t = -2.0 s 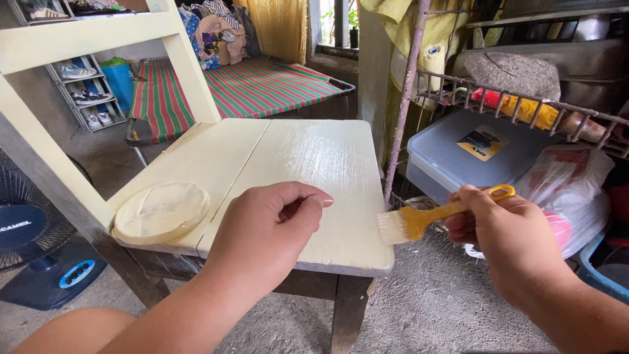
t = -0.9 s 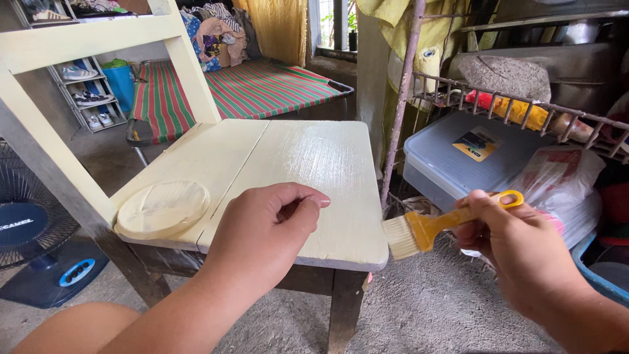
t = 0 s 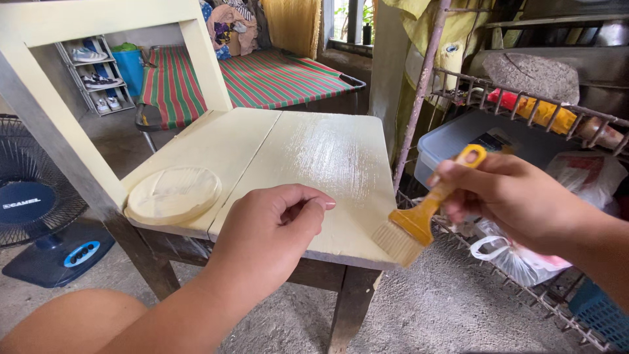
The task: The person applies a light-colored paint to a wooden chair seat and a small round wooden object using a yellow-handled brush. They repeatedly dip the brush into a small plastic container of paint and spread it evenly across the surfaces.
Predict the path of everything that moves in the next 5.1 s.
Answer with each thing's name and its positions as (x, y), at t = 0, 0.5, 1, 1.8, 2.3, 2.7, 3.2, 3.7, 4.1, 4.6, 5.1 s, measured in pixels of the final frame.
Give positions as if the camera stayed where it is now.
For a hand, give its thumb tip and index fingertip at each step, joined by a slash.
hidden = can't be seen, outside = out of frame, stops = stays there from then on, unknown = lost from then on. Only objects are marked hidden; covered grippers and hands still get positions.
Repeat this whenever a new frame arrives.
yellow-handled paintbrush: (428, 208) (399, 137) (386, 108) (421, 266) (382, 174) (388, 111) (384, 115) (459, 200) (420, 150) (371, 111) (403, 264)
left hand: (319, 208)/(329, 206) (331, 190)/(340, 194) (336, 172)/(345, 179) (302, 185)/(311, 183) (296, 193)/(306, 190) (314, 179)/(322, 180) (318, 171)/(327, 175) (318, 178)/(326, 175) (312, 177)/(318, 179) (313, 168)/(322, 171) (298, 154)/(305, 154)
right hand: (453, 165)/(444, 192) (407, 113)/(404, 121) (387, 98)/(391, 99) (433, 278)/(420, 263) (381, 142)/(387, 164) (389, 95)/(393, 105) (388, 111)/(390, 111) (476, 163)/(464, 179) (430, 126)/(430, 136) (373, 113)/(371, 106) (401, 240)/(384, 221)

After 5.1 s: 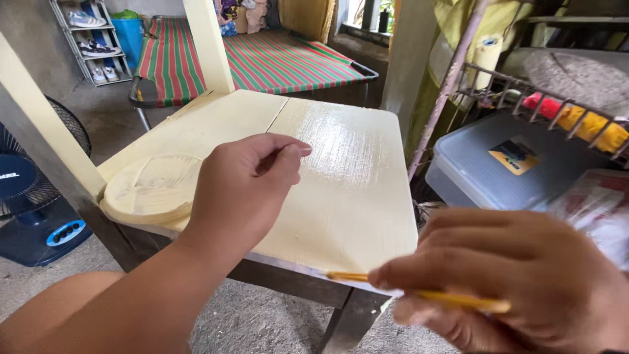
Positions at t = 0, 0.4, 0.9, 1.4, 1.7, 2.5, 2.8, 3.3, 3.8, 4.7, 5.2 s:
yellow-handled paintbrush: (408, 289) (334, 246) (332, 188) (357, 100) (352, 97) (364, 152) (387, 94) (400, 220) (344, 167) (224, 105) (231, 113)
round paint-smeared plastic lid: (154, 187) (154, 187) (154, 187) (154, 187) (154, 187) (154, 187) (154, 187) (154, 187) (154, 187) (154, 187) (137, 187)
left hand: (297, 152)/(305, 152) (263, 166)/(275, 165) (234, 162)/(249, 159) (287, 167)/(296, 168) (299, 163)/(310, 166) (259, 142)/(265, 147) (255, 144)/(267, 150) (261, 148)/(272, 148) (172, 149)/(184, 150) (122, 210)/(145, 218) (136, 185)/(152, 197)
right hand: (407, 261)/(390, 237) (338, 259)/(316, 233) (326, 196)/(316, 185) (362, 108)/(357, 99) (354, 101)/(356, 98) (379, 152)/(365, 144) (391, 94)/(389, 91) (431, 246)/(399, 213) (357, 184)/(345, 166) (258, 86)/(241, 98) (271, 97)/(259, 108)

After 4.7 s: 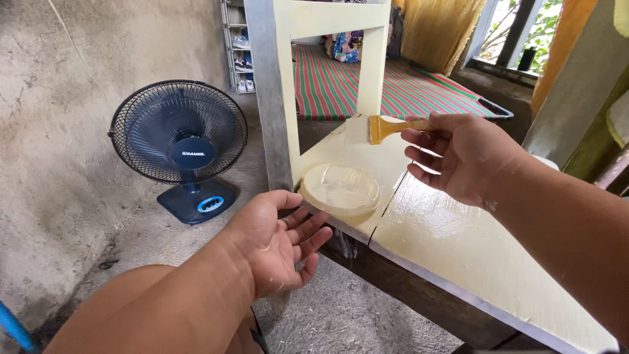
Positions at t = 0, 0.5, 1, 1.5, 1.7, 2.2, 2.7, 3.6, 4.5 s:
yellow-handled paintbrush: (393, 127) (401, 136) (408, 127) (368, 130) (383, 114) (373, 144) (393, 140) (422, 142) (416, 102)
round paint-smeared plastic lid: (340, 189) (340, 184) (346, 176) (351, 182) (347, 176) (342, 207) (354, 221) (341, 185) (365, 200)
left hand: (297, 200)/(309, 210) (314, 182)/(320, 194) (314, 163)/(347, 167) (314, 158)/(337, 159) (308, 156)/(338, 158) (277, 173)/(323, 187) (282, 179)/(324, 195) (278, 163)/(322, 171) (307, 163)/(348, 170)
right hand: (430, 115)/(411, 123) (444, 127)/(430, 135) (458, 110)/(441, 116) (383, 109)/(379, 119) (417, 78)/(399, 99) (379, 138)/(379, 139) (403, 112)/(399, 126) (438, 113)/(425, 131) (421, 99)/(417, 107)

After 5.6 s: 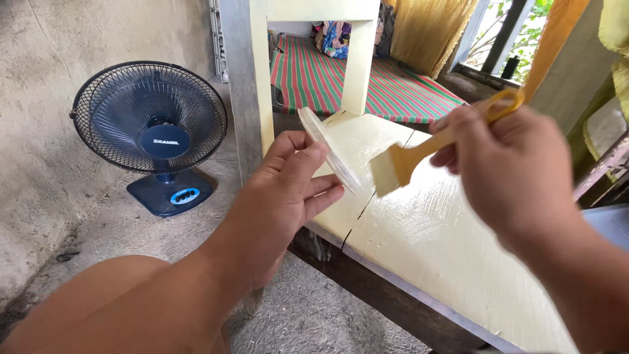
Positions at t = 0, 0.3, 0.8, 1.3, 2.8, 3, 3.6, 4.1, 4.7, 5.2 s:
yellow-handled paintbrush: (432, 146) (410, 136) (418, 98) (351, 114) (407, 87) (387, 111) (383, 133) (397, 129) (401, 174) (399, 142)
round paint-smeared plastic lid: (329, 150) (341, 155) (295, 148) (292, 162) (327, 176) (324, 174) (325, 160) (297, 162) (314, 195) (265, 174)
left hand: (315, 145)/(332, 144) (348, 172)/(350, 174) (272, 140)/(296, 139) (257, 142)/(295, 144) (298, 153)/(325, 164) (296, 153)/(325, 159) (277, 142)/(316, 142) (250, 143)/(291, 145) (280, 174)/(312, 171) (228, 157)/(261, 151)
right hand: (458, 116)/(438, 139) (451, 96)/(424, 128) (445, 81)/(432, 90) (360, 97)/(359, 105) (403, 69)/(408, 80) (394, 107)/(411, 112) (395, 121)/(388, 131) (413, 111)/(397, 118) (444, 151)/(422, 162) (420, 119)/(399, 131)

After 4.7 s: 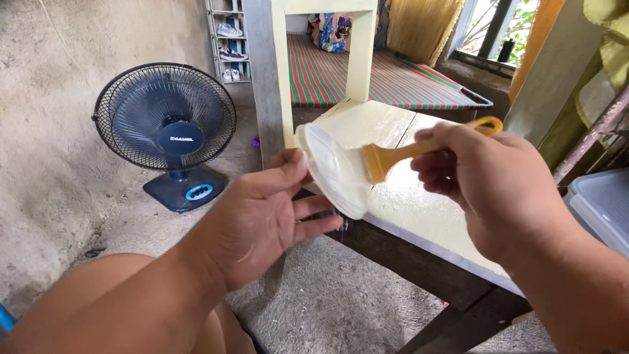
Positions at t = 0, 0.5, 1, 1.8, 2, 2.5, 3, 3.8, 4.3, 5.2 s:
yellow-handled paintbrush: (408, 151) (406, 118) (358, 150) (372, 156) (387, 158) (358, 181) (377, 117) (361, 121) (379, 118) (405, 96)
round paint-smeared plastic lid: (332, 171) (285, 157) (246, 144) (252, 157) (263, 159) (257, 157) (262, 185) (241, 195) (251, 199) (255, 200)
left hand: (302, 152)/(328, 151) (253, 141)/(278, 138) (197, 128)/(232, 123) (207, 134)/(239, 134) (214, 135)/(245, 135) (208, 134)/(237, 134) (206, 158)/(233, 160) (187, 173)/(212, 176) (198, 175)/(222, 177) (201, 174)/(228, 178)
right hand: (447, 127)/(427, 138) (424, 95)/(405, 110) (352, 160)/(346, 159) (384, 138)/(377, 148) (392, 130)/(383, 150) (368, 185)/(351, 176) (380, 96)/(378, 109) (362, 97)/(361, 113) (384, 96)/(383, 103) (399, 83)/(406, 86)

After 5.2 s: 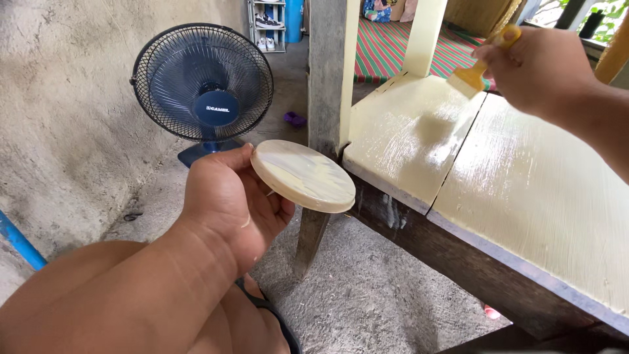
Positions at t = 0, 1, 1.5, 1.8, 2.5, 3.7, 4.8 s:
yellow-handled paintbrush: (480, 67) (493, 62) (456, 87) (439, 88) (367, 88) outside hidden
round paint-smeared plastic lid: (303, 176) (439, 175) (407, 142) (408, 160) (417, 180) outside outside
left hand: (248, 144)/(276, 150) (368, 121)/(409, 120) (348, 97)/(391, 97) (344, 110)/(384, 114) (348, 118)/(389, 121) outside unknown
right hand: (476, 51)/(482, 55) (500, 63)/(496, 51) (480, 57)/(462, 78) (456, 62)/(447, 75) (379, 49)/(370, 72) outside unknown

